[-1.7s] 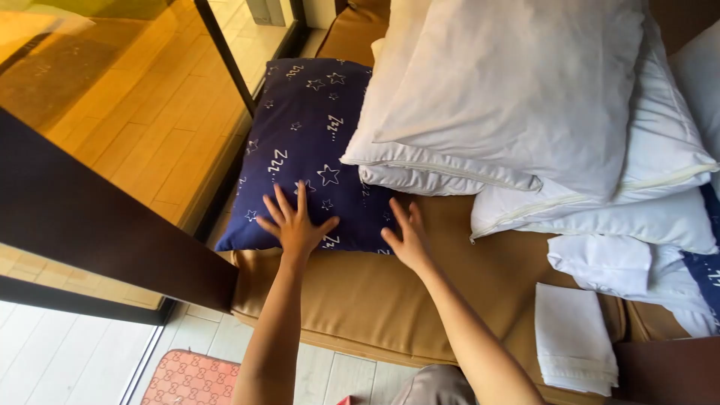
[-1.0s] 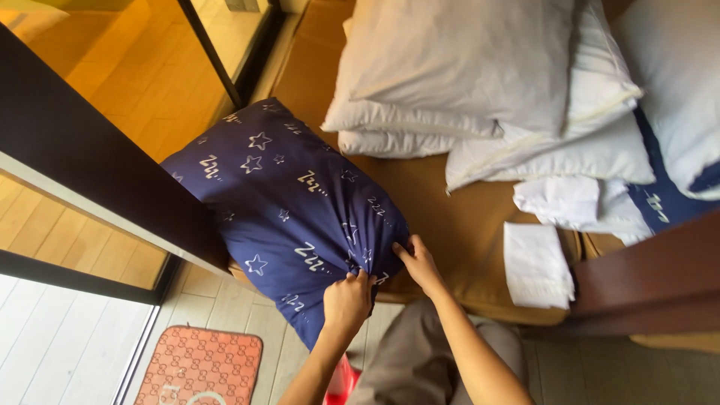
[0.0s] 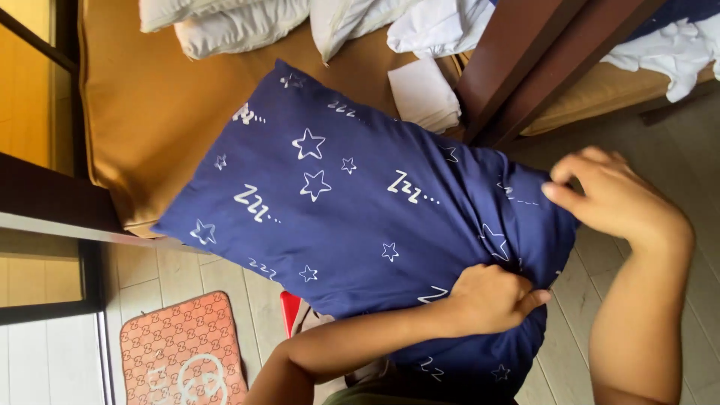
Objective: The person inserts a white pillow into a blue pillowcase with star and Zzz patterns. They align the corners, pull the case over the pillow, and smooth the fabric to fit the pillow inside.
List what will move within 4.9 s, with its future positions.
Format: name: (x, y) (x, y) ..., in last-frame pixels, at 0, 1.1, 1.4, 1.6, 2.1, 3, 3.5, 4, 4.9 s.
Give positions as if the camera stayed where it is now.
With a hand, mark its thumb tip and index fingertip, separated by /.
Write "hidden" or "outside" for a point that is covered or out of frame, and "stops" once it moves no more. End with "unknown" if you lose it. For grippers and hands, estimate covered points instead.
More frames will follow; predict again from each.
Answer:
blue pillow with stars and Zzz pattern: (366, 219) (334, 136) stops
white zippered pillowcase: (424, 96) (422, 95) (417, 71) (372, 76) (382, 102) (340, 146) (341, 141) (346, 126) (319, 86)
left hand: (548, 295)/(514, 305) (390, 110)/(393, 108) (381, 81)/(384, 91) (368, 86)/(372, 95) (360, 78)/(366, 82) (276, 182)/(222, 169) (340, 161)/(342, 148) (331, 65)/(327, 80) (235, 10)/(256, 24)
right hand: (550, 191)/(556, 189) (431, 107)/(456, 91) (416, 71)/(415, 68) (361, 98)/(359, 96) (414, 86)/(414, 90) (417, 132)/(411, 132) (416, 114)/(407, 103) (414, 118)/(407, 101) (384, 116)/(402, 112)

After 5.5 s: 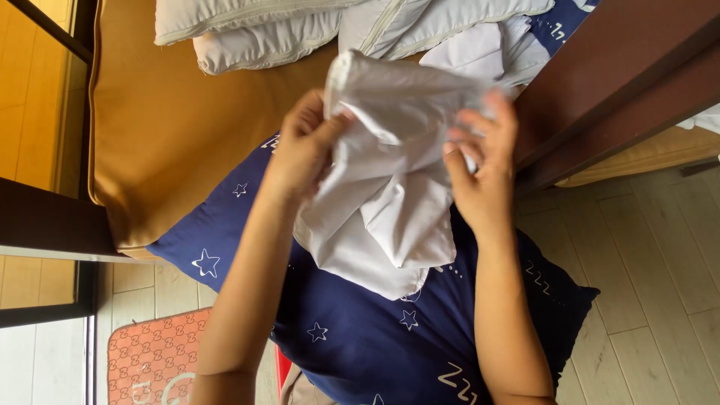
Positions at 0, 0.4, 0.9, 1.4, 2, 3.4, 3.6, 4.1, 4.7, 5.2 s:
white zippered pillowcase: (388, 169) (385, 193) (367, 128) (410, 104) (418, 121) (434, 136) (432, 141) (428, 144) (447, 152) (447, 161)
left hand: (355, 112)/(353, 109) (381, 132)/(383, 138) (152, 35)/(141, 33) (409, 53)/(394, 65) (390, 128)/(391, 133) (388, 138)/(389, 124) (396, 139)/(395, 131) (390, 139)/(393, 121) (395, 141)/(392, 130) (400, 154)/(402, 136)
right hand: (449, 147)/(496, 98) (403, 168)/(408, 167) (493, 137)/(530, 102) (462, 113)/(527, 74) (435, 137)/(433, 138) (408, 168)/(438, 124) (454, 146)/(460, 127) (424, 170)/(448, 130) (492, 134)/(489, 120) (502, 143)/(503, 127)

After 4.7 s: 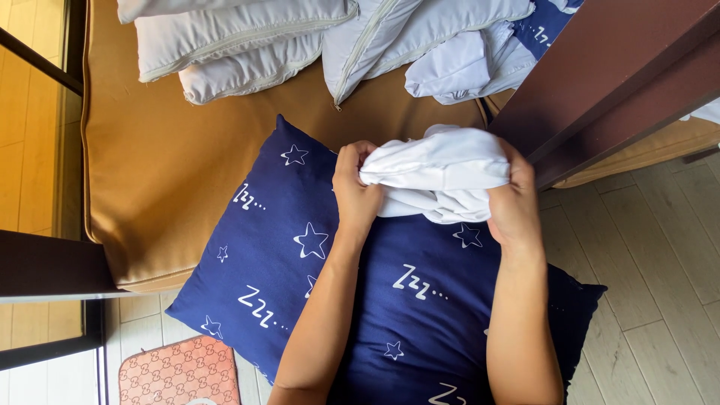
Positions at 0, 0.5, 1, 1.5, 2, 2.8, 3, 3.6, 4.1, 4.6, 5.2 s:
white zippered pillowcase: (433, 172) (435, 180) (427, 192) (449, 183) (417, 192) (406, 176) (416, 177) (399, 179) (406, 181) (418, 174) (423, 170)
left hand: (381, 162)/(376, 152) (386, 176)/(387, 157) (369, 177)/(372, 164) (395, 176)/(391, 173) (367, 176)/(397, 171) (378, 155)/(382, 151) (423, 207)/(410, 171) (375, 156)/(393, 151) (408, 209)/(401, 169) (406, 192)/(383, 148) (431, 195)/(423, 178)
right hand: (476, 153)/(472, 138) (488, 159)/(487, 143) (471, 218)/(464, 202) (491, 167)/(494, 148) (443, 177)/(476, 140) (459, 153)/(457, 147) (463, 154)/(471, 143) (410, 195)/(420, 147) (421, 177)/(418, 170) (513, 160)/(498, 160) (491, 154)/(482, 150)

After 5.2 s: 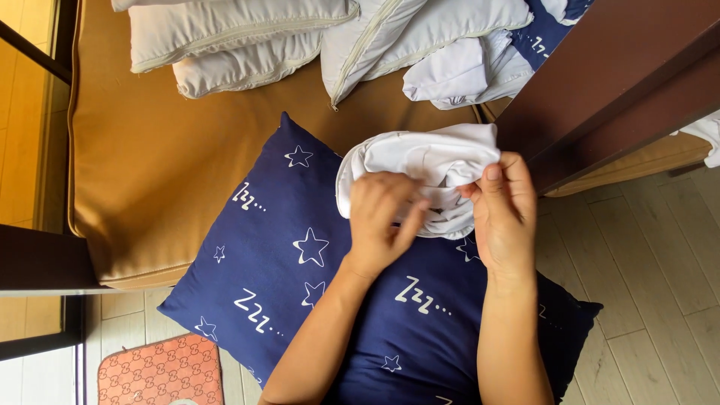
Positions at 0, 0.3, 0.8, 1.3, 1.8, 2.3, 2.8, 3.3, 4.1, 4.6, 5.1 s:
white zippered pillowcase: (422, 178) (439, 179) (432, 179) (424, 177) (423, 179) (422, 174) (404, 166) (399, 169) (406, 174) (400, 174) (395, 186)
left hand: (430, 204)/(422, 186) (441, 221)/(440, 225) (422, 188)/(421, 188) (379, 173)/(387, 178) (375, 172)/(383, 176) (419, 200)/(409, 187) (320, 177)/(321, 175) (343, 174)/(342, 180) (323, 169)/(337, 157) (337, 181)/(357, 166) (273, 162)/(306, 141)
right hand: (492, 165)/(482, 160) (553, 162)/(537, 148) (509, 162)/(501, 155) (459, 190)/(483, 158) (450, 188)/(444, 161) (447, 177)/(448, 160) (462, 173)/(466, 154) (438, 172)/(440, 168) (441, 190)/(471, 147) (427, 178)/(436, 168) (518, 166)/(507, 156)

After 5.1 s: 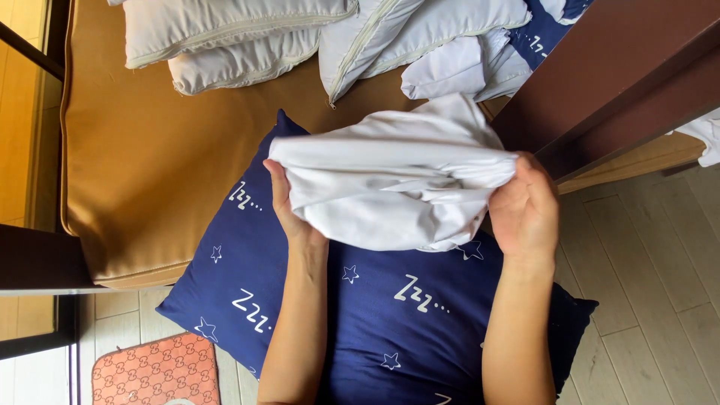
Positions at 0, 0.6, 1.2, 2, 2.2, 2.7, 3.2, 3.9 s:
white zippered pillowcase: (394, 180) (421, 158) (420, 160) (399, 179) (408, 187) (411, 182) (413, 181) (408, 184)
left hand: (271, 155)/(304, 135) (407, 181)/(400, 181) (315, 162)/(323, 152) (326, 165)/(325, 157) (328, 163)/(320, 157) (414, 210)/(400, 194) (403, 190)/(403, 196) (398, 184)/(399, 195)
right hand: (517, 160)/(506, 150) (493, 186)/(485, 174) (536, 149)/(532, 156) (428, 183)/(426, 179) (459, 206)/(449, 201) (470, 178)/(456, 180) (443, 184)/(444, 174) (440, 190)/(437, 180)

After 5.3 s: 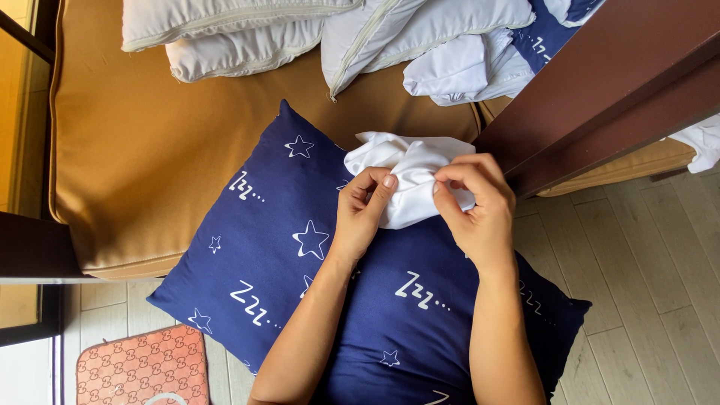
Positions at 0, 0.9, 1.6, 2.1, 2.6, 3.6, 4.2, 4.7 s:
white zippered pillowcase: (411, 178) (407, 176) (331, 165) (366, 163) (316, 129) (222, 112) (160, 118) (101, 127)
left hand: (392, 176)/(398, 184) (380, 190)/(373, 192) (284, 156)/(282, 142) (371, 139)/(373, 127) (127, 95)/(97, 33) outside/(2, 66) outside outside
right hand: (437, 180)/(437, 178) (425, 184)/(423, 177) (432, 163)/(428, 164) (394, 227)/(427, 91) (504, 82)/(493, 69) (372, 4)/outside (316, 28)/(305, 62) (389, 65)/outside

